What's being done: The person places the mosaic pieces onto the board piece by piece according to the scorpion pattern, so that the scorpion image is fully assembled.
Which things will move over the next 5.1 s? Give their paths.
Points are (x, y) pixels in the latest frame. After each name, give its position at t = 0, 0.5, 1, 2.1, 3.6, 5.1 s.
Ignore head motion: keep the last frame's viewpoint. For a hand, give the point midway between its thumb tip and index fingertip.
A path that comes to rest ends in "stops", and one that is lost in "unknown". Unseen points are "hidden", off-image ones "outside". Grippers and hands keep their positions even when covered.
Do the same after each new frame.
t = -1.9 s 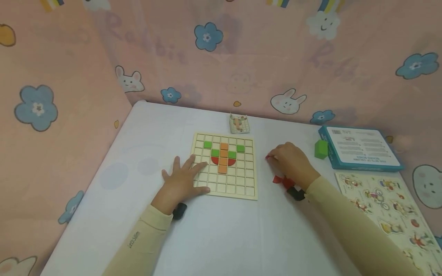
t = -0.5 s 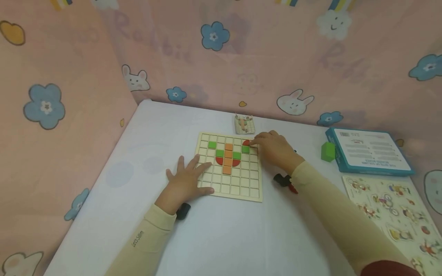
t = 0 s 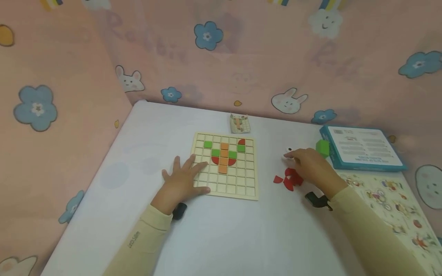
red quarter-circle tile: (278, 179) (276, 181) (274, 170) (248, 149) stops
round eye tile: (289, 150) (289, 150) (289, 150) (289, 150) (291, 149) (232, 140)
right hand: (292, 160) (280, 181) (279, 172) (253, 152) (298, 150) (238, 140)

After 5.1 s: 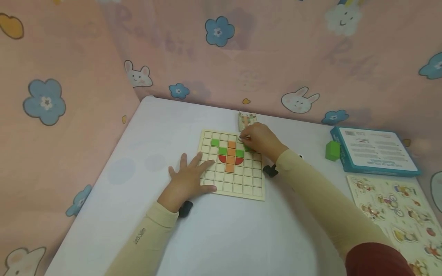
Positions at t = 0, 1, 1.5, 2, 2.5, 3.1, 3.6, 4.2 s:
round eye tile: (301, 156) (301, 157) (300, 157) (299, 158) (244, 127) (223, 137) stops
right hand: (246, 139) (289, 139) (304, 160) (303, 160) (250, 131) (231, 139) (233, 139) (270, 120)

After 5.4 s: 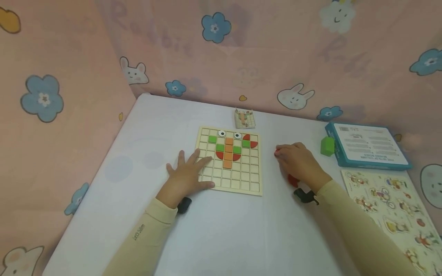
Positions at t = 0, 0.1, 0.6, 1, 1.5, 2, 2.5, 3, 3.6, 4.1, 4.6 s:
red quarter-circle tile: (278, 150) (275, 148) (276, 152) (263, 143) (221, 140) stops
red triangle tile: hidden hidden hidden hidden hidden hidden hidden hidden (289, 177) (276, 176) (261, 175)
right hand: (282, 157) (281, 155) (282, 155) (269, 145) (228, 141) (228, 143) (237, 146) (290, 162) (295, 179) (282, 177) (265, 177)

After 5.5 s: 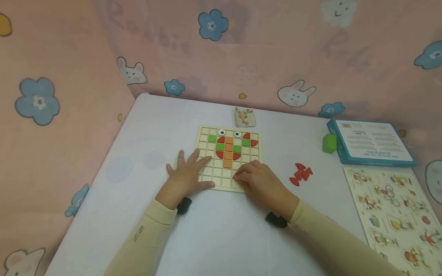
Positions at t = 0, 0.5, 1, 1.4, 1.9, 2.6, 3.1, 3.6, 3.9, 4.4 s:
red quarter-circle tile: (300, 166) (295, 163) (290, 160) (279, 153) (243, 141) (237, 141) stops
red quarter-circle tile: hidden hidden hidden hidden hidden hidden hidden (296, 172) (289, 169) (277, 161)
right hand: (243, 182) (289, 168) (295, 164) (284, 157) (249, 146) (243, 144) (290, 157) (302, 176) (296, 172) (282, 165)

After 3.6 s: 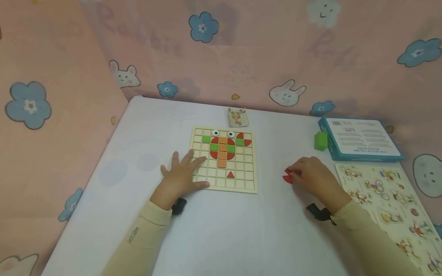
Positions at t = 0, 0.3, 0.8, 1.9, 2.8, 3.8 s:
red quarter-circle tile: (289, 170) (282, 167) (270, 160) (206, 132) stops
right hand: (295, 174) (288, 170) (275, 163) (211, 133) (224, 133) (293, 181)

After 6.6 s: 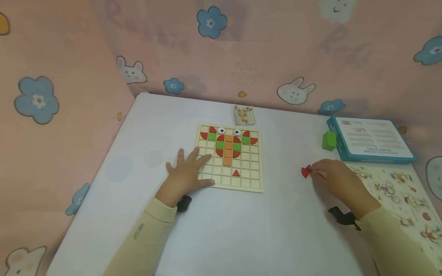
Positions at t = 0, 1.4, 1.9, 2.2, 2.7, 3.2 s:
red triangle tile: (309, 169) (235, 181) stops
red quarter-circle tile: (305, 172) (305, 172) (305, 172) (305, 171) (307, 170) (240, 164)
right hand: (314, 173) (242, 185) (242, 180) (283, 163) (310, 171) (244, 169)

